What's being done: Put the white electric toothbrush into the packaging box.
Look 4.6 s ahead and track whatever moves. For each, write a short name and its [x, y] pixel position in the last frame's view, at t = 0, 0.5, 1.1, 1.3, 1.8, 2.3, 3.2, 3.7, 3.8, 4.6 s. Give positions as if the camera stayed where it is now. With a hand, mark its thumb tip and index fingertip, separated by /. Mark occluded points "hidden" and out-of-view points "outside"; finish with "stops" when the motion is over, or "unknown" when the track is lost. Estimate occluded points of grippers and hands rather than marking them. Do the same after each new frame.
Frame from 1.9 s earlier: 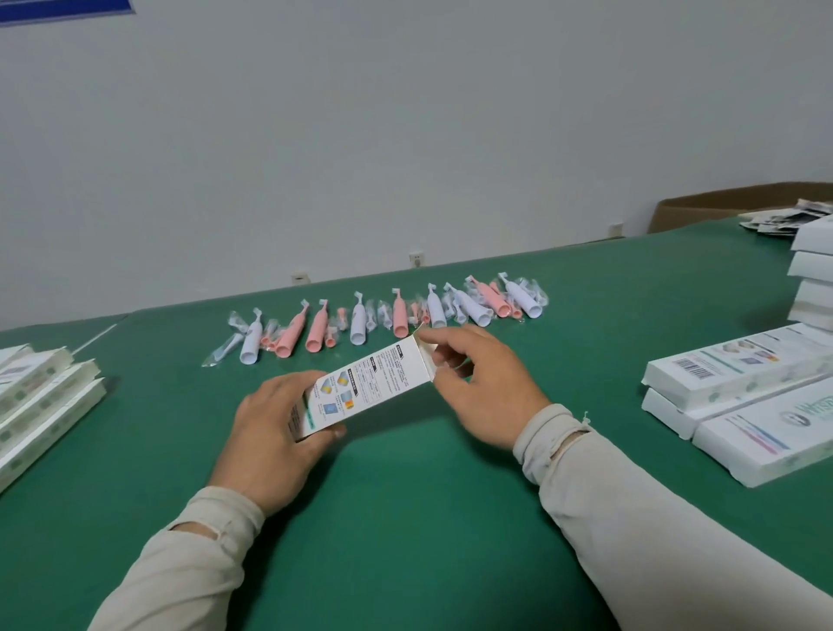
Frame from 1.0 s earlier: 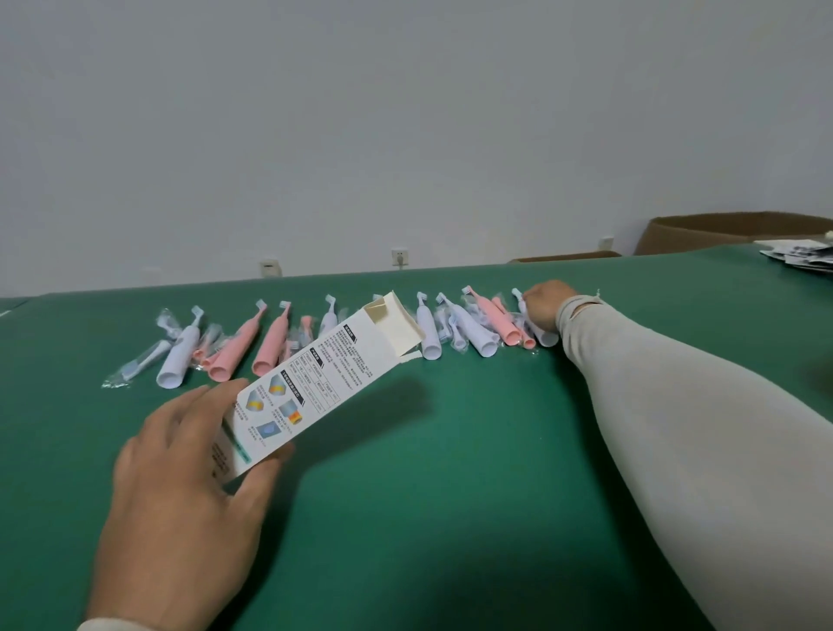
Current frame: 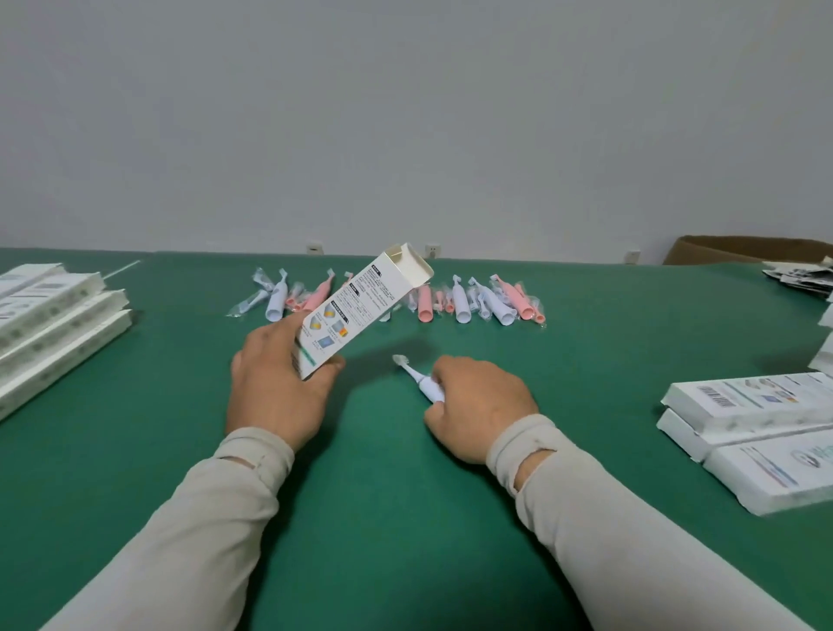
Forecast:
white toothbrush packaging box: [358, 308] [344, 324] [364, 347] [374, 349] [373, 354] [379, 352] [380, 352] stops
white electric toothbrush: [429, 388] [488, 349] [515, 317] [495, 327] [438, 348] [447, 348] hidden hidden hidden hidden
wrapped white replacement brush head: hidden [516, 413] [516, 413] [516, 413] [516, 413] [510, 409] [502, 403] [499, 335] [504, 328] [478, 337]
left hand: [336, 362]/[312, 310] [312, 368]/[297, 329] [322, 387]/[320, 336] [329, 388]/[329, 336] [331, 389]/[329, 337] [338, 393]/[334, 338] [337, 392]/[333, 338] [341, 393]/[336, 339] stops
right hand: [429, 397]/[438, 384] [477, 327]/[492, 359] [509, 322]/[519, 297] [492, 338]/[495, 316] [495, 328]/[496, 321] [474, 356]/[452, 346] [480, 406]/[497, 394] [486, 318]/[503, 294] [488, 314]/[504, 300] [478, 334]/[475, 313]

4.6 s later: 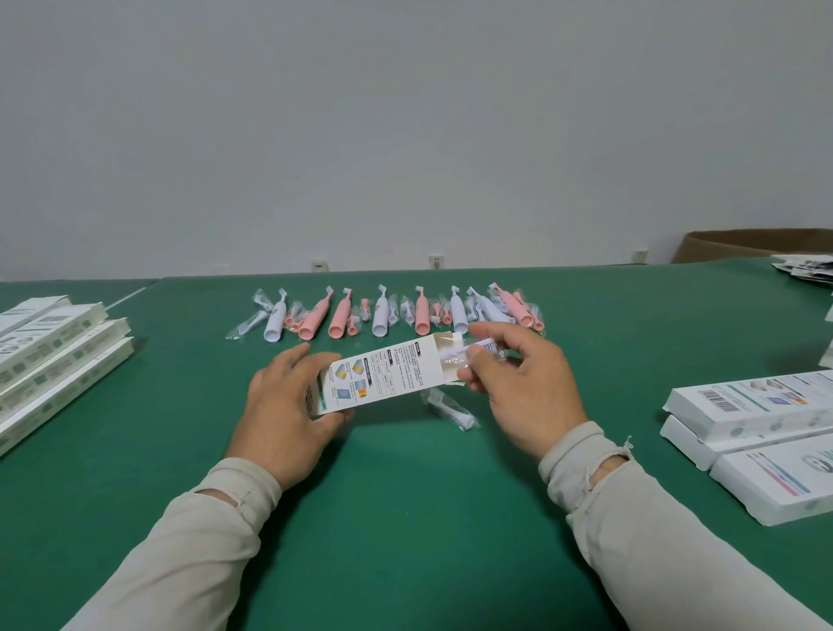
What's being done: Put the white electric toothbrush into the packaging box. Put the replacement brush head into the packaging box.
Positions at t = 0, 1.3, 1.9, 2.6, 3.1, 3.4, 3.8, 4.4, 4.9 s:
white toothbrush packaging box: [381, 372] [368, 362] [370, 362] [389, 372] [394, 375] [391, 372] stops
wrapped white replacement brush head: [450, 410] [450, 410] [465, 405] [483, 343] hidden hidden hidden hidden hidden
left hand: [342, 413]/[339, 357] [326, 404]/[318, 354] [328, 406]/[321, 356] [348, 413]/[345, 359] [357, 415]/[355, 359] [351, 415]/[347, 359] stops
right hand: [471, 346]/[466, 326] [454, 379]/[455, 380] [470, 406]/[479, 407] [488, 334]/[510, 318] [443, 341]/[421, 359] [465, 386]/[448, 318] [458, 365]/[435, 340] [454, 362]/[435, 333] [457, 349]/[460, 332]

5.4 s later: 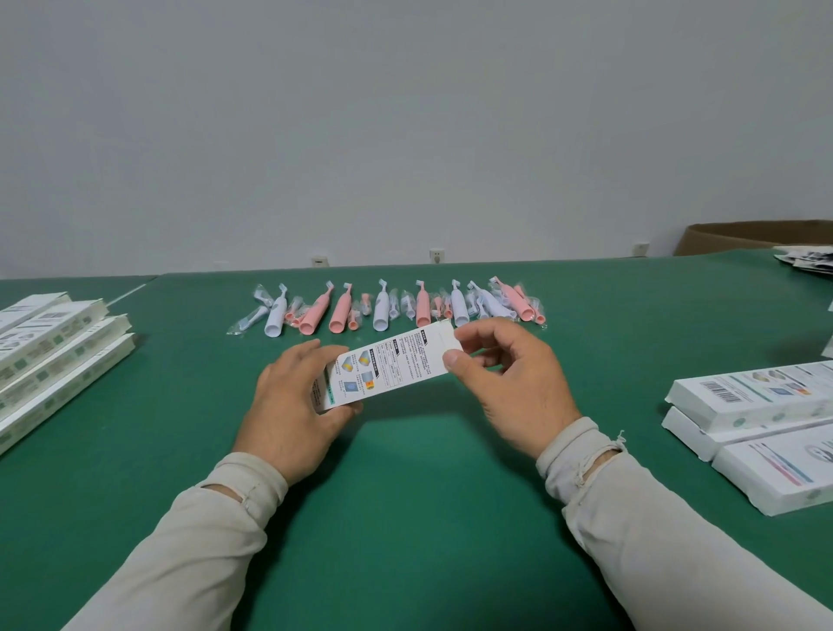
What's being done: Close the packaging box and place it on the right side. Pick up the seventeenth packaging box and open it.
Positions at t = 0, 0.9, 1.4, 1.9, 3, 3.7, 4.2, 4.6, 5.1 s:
white toothbrush packaging box: [388, 366] [384, 367] [382, 358] [443, 365] [825, 443] outside hidden hidden hidden
white toothbrush packaging box: [46, 333] [46, 333] [46, 333] [46, 333] [46, 333] [46, 333] [46, 333] [39, 338] [16, 353]
left hand: [353, 406]/[346, 349] [355, 404]/[346, 349] [359, 402]/[347, 349] [406, 396]/[413, 366] [423, 393]/[434, 393] [424, 397]/[435, 396] [295, 399]/[292, 392] [26, 373]/outside outside
right hand: [447, 353]/[454, 341] [451, 351]/[447, 340] [440, 363]/[436, 318] [466, 372]/[462, 381] [760, 455]/[776, 428] [751, 469]/[792, 434] [326, 398]/[329, 397] [314, 422]/[314, 431] [313, 418]/[312, 430]

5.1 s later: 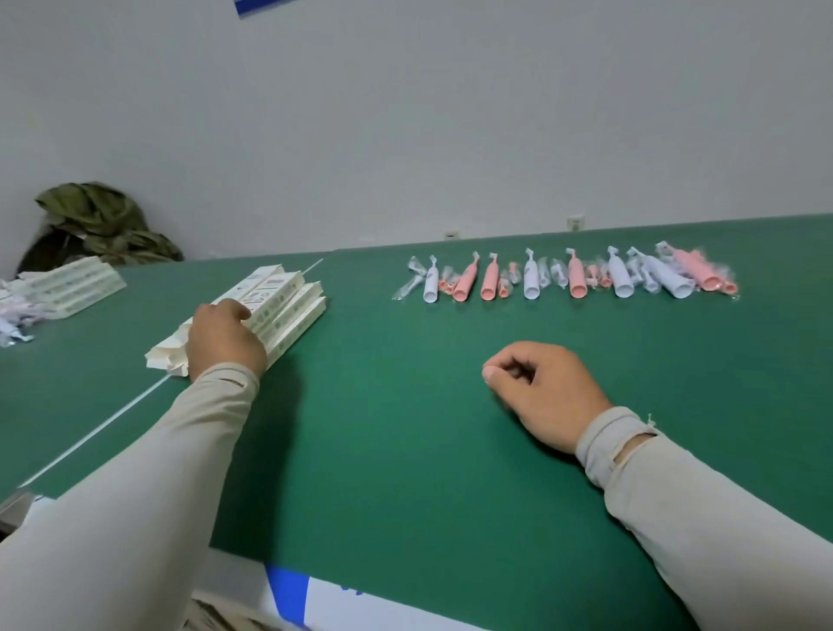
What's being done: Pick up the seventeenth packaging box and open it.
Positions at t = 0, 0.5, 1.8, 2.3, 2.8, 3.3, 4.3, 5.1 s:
white toothbrush packaging box: [258, 308] [605, 271] [456, 311] [454, 328] [478, 320] [523, 320] [528, 283] [512, 296]
pink electric toothbrush: [694, 268] [694, 268] [694, 268] [694, 268] [694, 268] [694, 268] [694, 268] [702, 247]
left hand: [230, 331]/[241, 311] [580, 343]/[603, 305] [507, 292]/[532, 320] [478, 285]/[522, 312] [504, 290]/[537, 312] [504, 356]/[487, 311] [516, 324]/[503, 278] [513, 321]/[498, 274]
right hand: [487, 371]/[487, 381] [592, 304]/[575, 294] [533, 359]/[540, 359] [529, 364]/[530, 350] [531, 356]/[545, 357] [651, 292]/[638, 285] [725, 242]/[703, 244] [699, 250]/[699, 253]

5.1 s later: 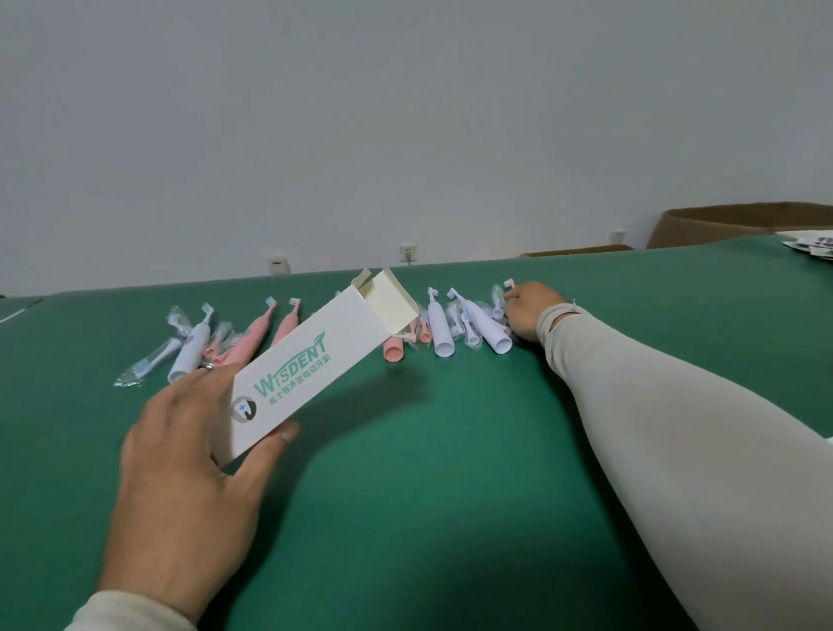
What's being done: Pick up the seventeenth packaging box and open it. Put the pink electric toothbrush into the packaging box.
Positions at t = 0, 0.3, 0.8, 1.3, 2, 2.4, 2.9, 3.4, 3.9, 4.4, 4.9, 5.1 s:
white toothbrush packaging box: [310, 364] [313, 363] [298, 384] [303, 411] [311, 433] [313, 441] [298, 439] [315, 444] [314, 439] [319, 460] [309, 422] [303, 423]
pink electric toothbrush: [513, 294] [538, 312] [428, 472] [407, 496] [556, 393] [540, 404] [430, 411] [426, 457] hidden hidden hidden hidden
left hand: [284, 434]/[249, 362] [288, 430]/[257, 367] [256, 472]/[209, 399] [263, 499]/[215, 426] [257, 503]/[222, 415] [264, 509]/[231, 419] [247, 504]/[218, 423] [262, 509]/[233, 422] [261, 509]/[228, 421] [268, 520]/[248, 433] [257, 506]/[227, 423] [252, 506]/[224, 426]
right hand: [510, 298]/[510, 300] [540, 329]/[536, 326] [431, 523]/[415, 494] [397, 511]/[442, 489] [510, 381]/[515, 378] [492, 388]/[497, 390] [509, 385]/[519, 367] [467, 435]/[439, 417] [445, 468]/[403, 460] [450, 436]/[433, 421] [529, 395]/[516, 367] [538, 440]/[544, 463]

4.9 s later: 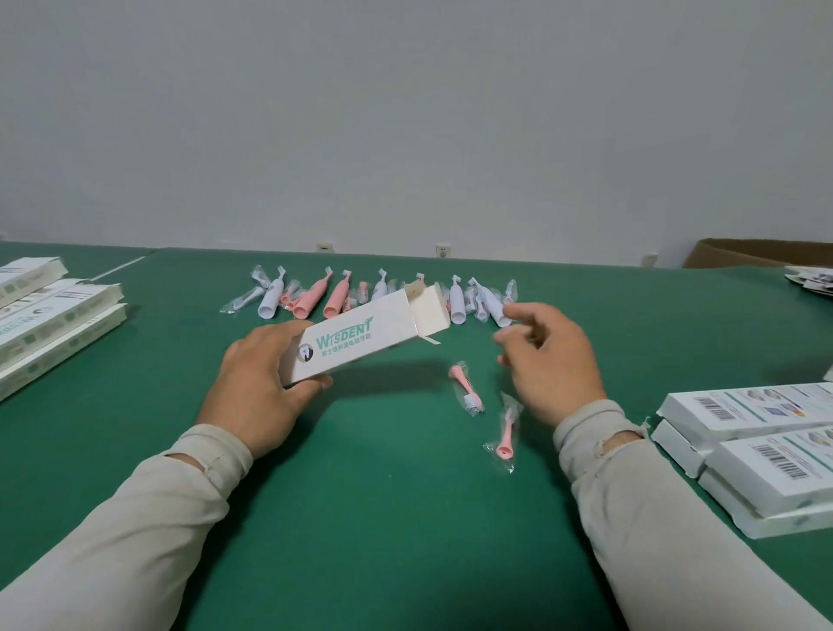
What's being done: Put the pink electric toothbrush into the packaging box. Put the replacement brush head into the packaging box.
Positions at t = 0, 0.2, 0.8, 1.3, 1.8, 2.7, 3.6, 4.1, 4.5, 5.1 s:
white toothbrush packaging box: [361, 334] [356, 335] [353, 334] [381, 362] [381, 363] [374, 353] [389, 359] [385, 355] stops
wrapped pink replacement brush head: [465, 388] [465, 388] [490, 302] [454, 348] hidden hidden hidden hidden hidden hidden
wrapped pink replacement brush head: [506, 433] [506, 433] [506, 433] [506, 433] [506, 433] [492, 396] hidden hidden hidden hidden
left hand: [324, 378]/[312, 326] [321, 378]/[309, 328] [308, 372]/[298, 323] [326, 387]/[333, 330] [334, 392]/[336, 338] [330, 388]/[324, 336] [351, 395]/[350, 338] [344, 396]/[343, 340] stops
right hand: [502, 329]/[495, 310] [507, 366]/[509, 379] [500, 321]/[503, 326] [457, 342]/[451, 340] [454, 365]/[448, 355] [485, 372]/[490, 367] [458, 322]/[456, 343] [456, 375]/[457, 303] [450, 349]/[440, 316] [449, 337]/[460, 298]

